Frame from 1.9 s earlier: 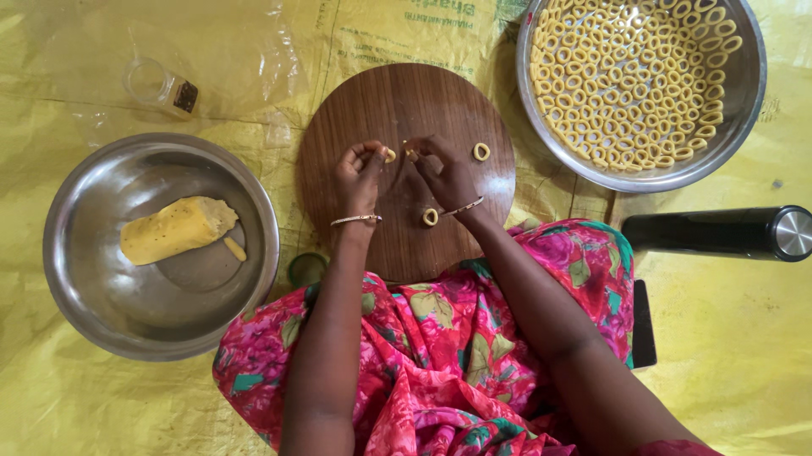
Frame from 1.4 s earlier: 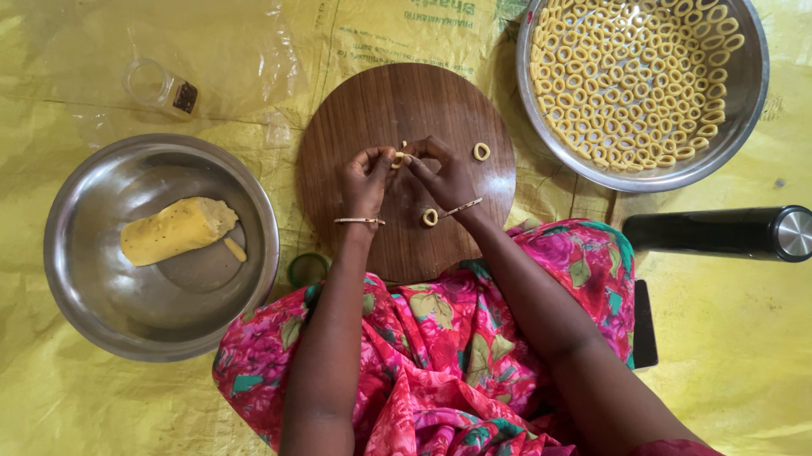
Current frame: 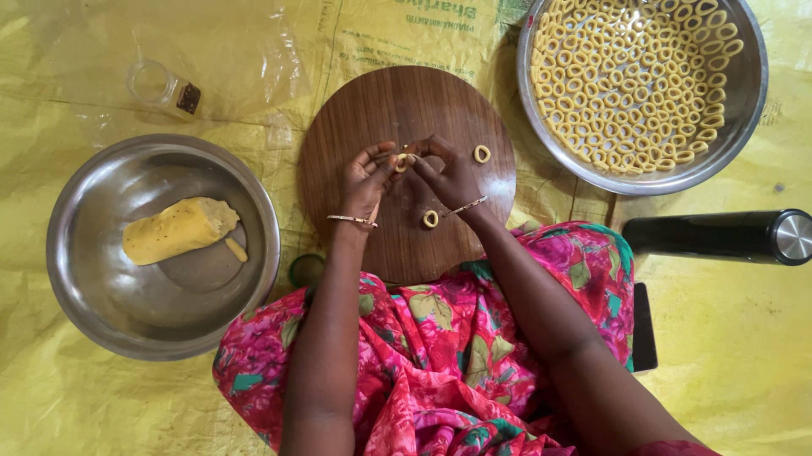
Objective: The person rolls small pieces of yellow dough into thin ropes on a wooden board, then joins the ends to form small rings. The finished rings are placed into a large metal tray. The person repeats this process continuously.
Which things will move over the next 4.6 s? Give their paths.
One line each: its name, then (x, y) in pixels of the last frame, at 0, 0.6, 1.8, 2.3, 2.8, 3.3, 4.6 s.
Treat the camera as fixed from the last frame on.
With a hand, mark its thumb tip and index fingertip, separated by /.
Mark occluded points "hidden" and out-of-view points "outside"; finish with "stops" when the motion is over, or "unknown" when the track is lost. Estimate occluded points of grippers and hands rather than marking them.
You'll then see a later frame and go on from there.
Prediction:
yellow dough ring: (401, 162) hidden (391, 180) stops
yellow dough ring: (406, 147) (407, 145) (407, 156) (398, 156) (389, 154) (401, 158) (405, 159)
left hand: (393, 159)/(391, 147) (389, 160)/(397, 165) (400, 155)/(400, 150) (396, 158)/(392, 152) (383, 148)/(384, 142) (392, 152)/(397, 148) (395, 153)/(392, 143)
right hand: (410, 161)/(411, 151) (416, 153)/(413, 137) (424, 150)/(415, 138) (416, 161)/(412, 150) (419, 157)/(416, 145) stops

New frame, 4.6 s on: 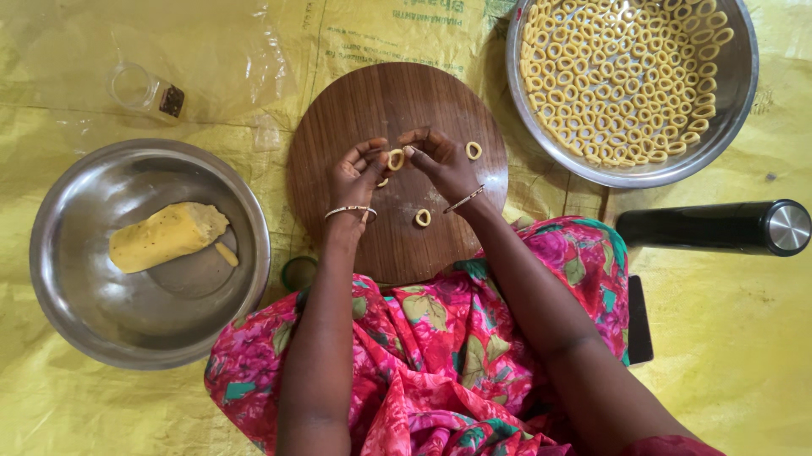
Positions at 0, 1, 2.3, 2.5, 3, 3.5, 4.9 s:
yellow dough ring: (473, 151) (473, 151) (473, 151) (473, 151) (473, 151) (473, 151) (540, 107)
yellow dough ring: (396, 160) (394, 155) (547, 85) (541, 89) (543, 90) hidden hidden
left hand: (386, 154)/(383, 144) (380, 155)/(383, 148) (383, 155)/(390, 158) stops
right hand: (408, 152)/(404, 142) (405, 156)/(403, 151) (538, 85)/(544, 82) (536, 89)/(540, 88) (539, 89)/(542, 87) (497, 124)/(497, 124) (540, 107)/(546, 105)

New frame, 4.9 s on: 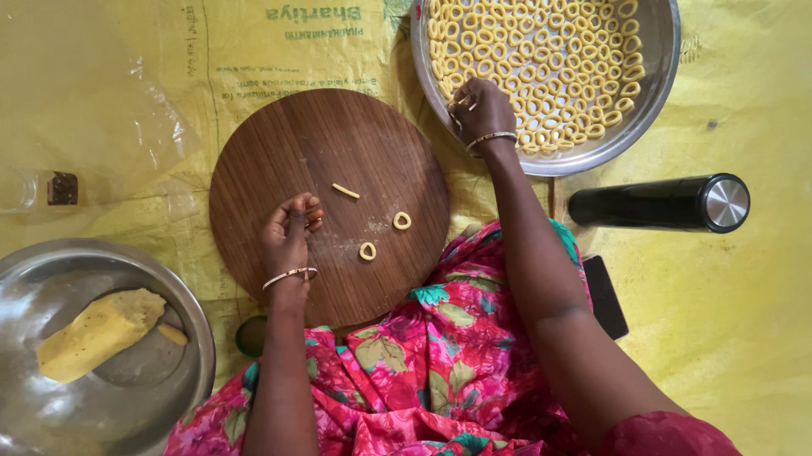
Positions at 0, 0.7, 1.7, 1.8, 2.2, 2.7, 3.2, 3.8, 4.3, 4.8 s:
large metal tray of dough rings: (546, 56) (546, 56) (541, 56) (539, 57) (534, 58) (523, 63) (520, 73) stops
yellow dough ring: (402, 220) (402, 220) (402, 220) (402, 220) (402, 220) (402, 220) (402, 220) (420, 143) (435, 77) (422, 78)
right hand: (457, 106)/(462, 103) (459, 101)/(459, 103) (462, 145)/(471, 141) (464, 146)/(470, 138) (442, 136)/(449, 129) (428, 155)/(437, 144) (394, 163)/(396, 157) (391, 196)/(388, 194) (420, 77)/(427, 69) (406, 78)/(413, 73)

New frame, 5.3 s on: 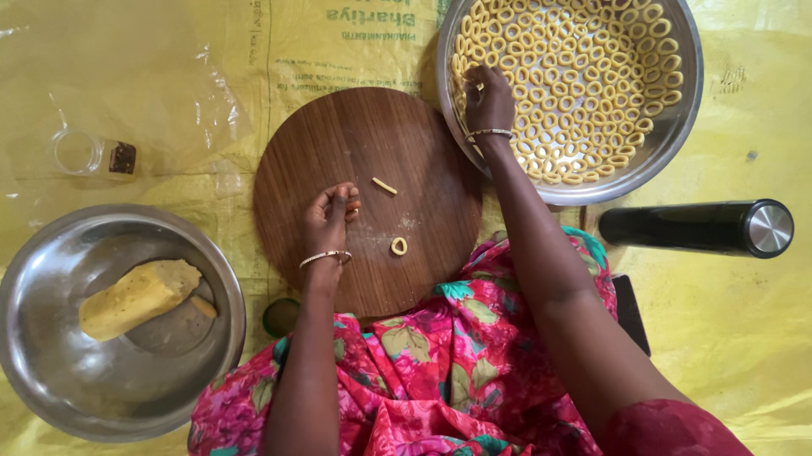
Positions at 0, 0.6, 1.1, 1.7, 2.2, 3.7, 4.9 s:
yellow dough ring: (398, 246) (398, 246) (398, 246) (398, 246) (398, 246) (394, 247) (467, 104)
yellow dough ring: (477, 87) (470, 87) (462, 86) (469, 91) (462, 97) hidden hidden
right hand: (469, 83)/(467, 77) (462, 86)/(464, 75) (460, 77)/(458, 70) (463, 82)/(463, 75) (456, 82)/(457, 82) (395, 245)/(387, 235) (461, 103)/(462, 94)

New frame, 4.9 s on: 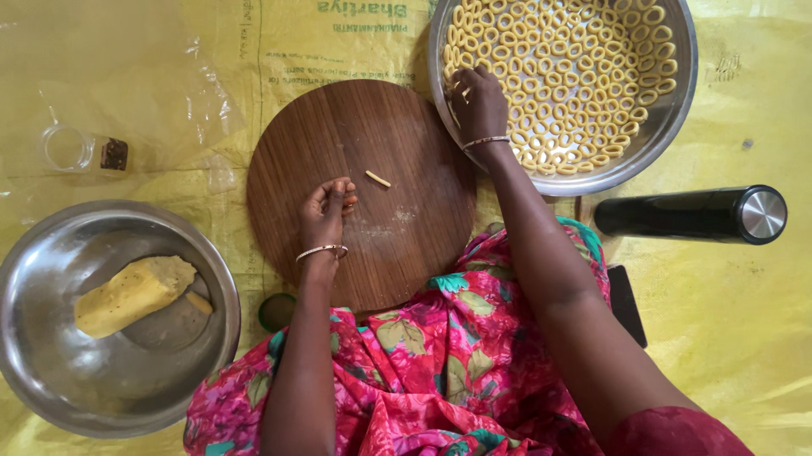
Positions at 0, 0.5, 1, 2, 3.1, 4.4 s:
yellow dough ring: (345, 207) (345, 207) (341, 206) (465, 101) (482, 98) (478, 110)
left hand: (340, 182)/(348, 181) (328, 180)/(338, 179) (312, 181)/(320, 176) stops
right hand: (455, 92)/(456, 83) (461, 86)/(457, 81) (342, 211)/(336, 197) (468, 102)/(462, 96) (469, 97)/(473, 91) (480, 119)/(474, 116)

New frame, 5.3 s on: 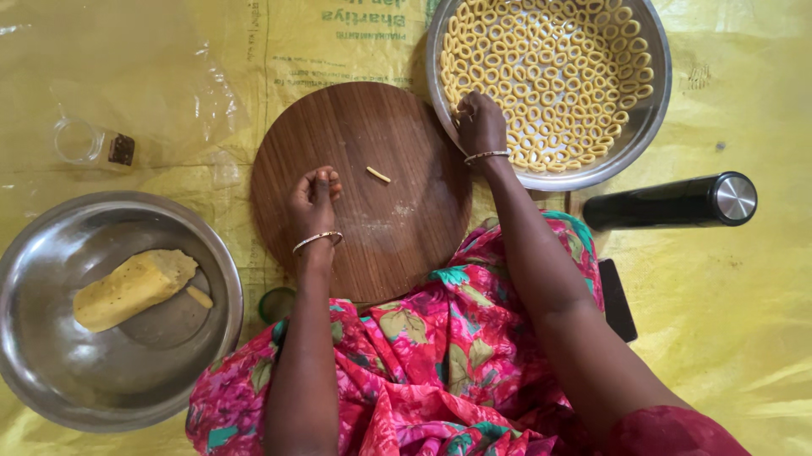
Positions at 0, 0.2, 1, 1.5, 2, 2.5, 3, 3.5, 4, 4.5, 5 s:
large metal tray of dough rings: (548, 76) (548, 76) (560, 78) stops
thin short dough rope: (378, 175) (378, 175) (378, 175) (389, 170) (400, 165) (398, 173) (377, 193) (372, 199) (380, 189) hidden hidden
small thick piece of yellow dough: (199, 296) (199, 296) (199, 296) (199, 296) (217, 280) (238, 260) (263, 237) (350, 199) (372, 189) (369, 185) (388, 180)
left hand: (322, 171)/(330, 170) (321, 171)/(331, 170) (315, 174)/(324, 171) (336, 176)/(338, 171) (191, 268)/(183, 272) (217, 268)/(204, 267) (263, 238)/(248, 216) (358, 197)/(344, 190) (364, 208)/(369, 191) (360, 204)/(365, 182) (331, 193)/(339, 179)
right hand: (467, 113)/(466, 108) (467, 112)/(467, 107) (477, 143)/(488, 137) (368, 196)/(366, 193) (385, 177)/(379, 165) (390, 186)/(377, 178) (383, 194)/(371, 187) (371, 206)/(360, 188) (382, 189)/(374, 175) (384, 188)/(369, 165) (394, 185)/(381, 166)

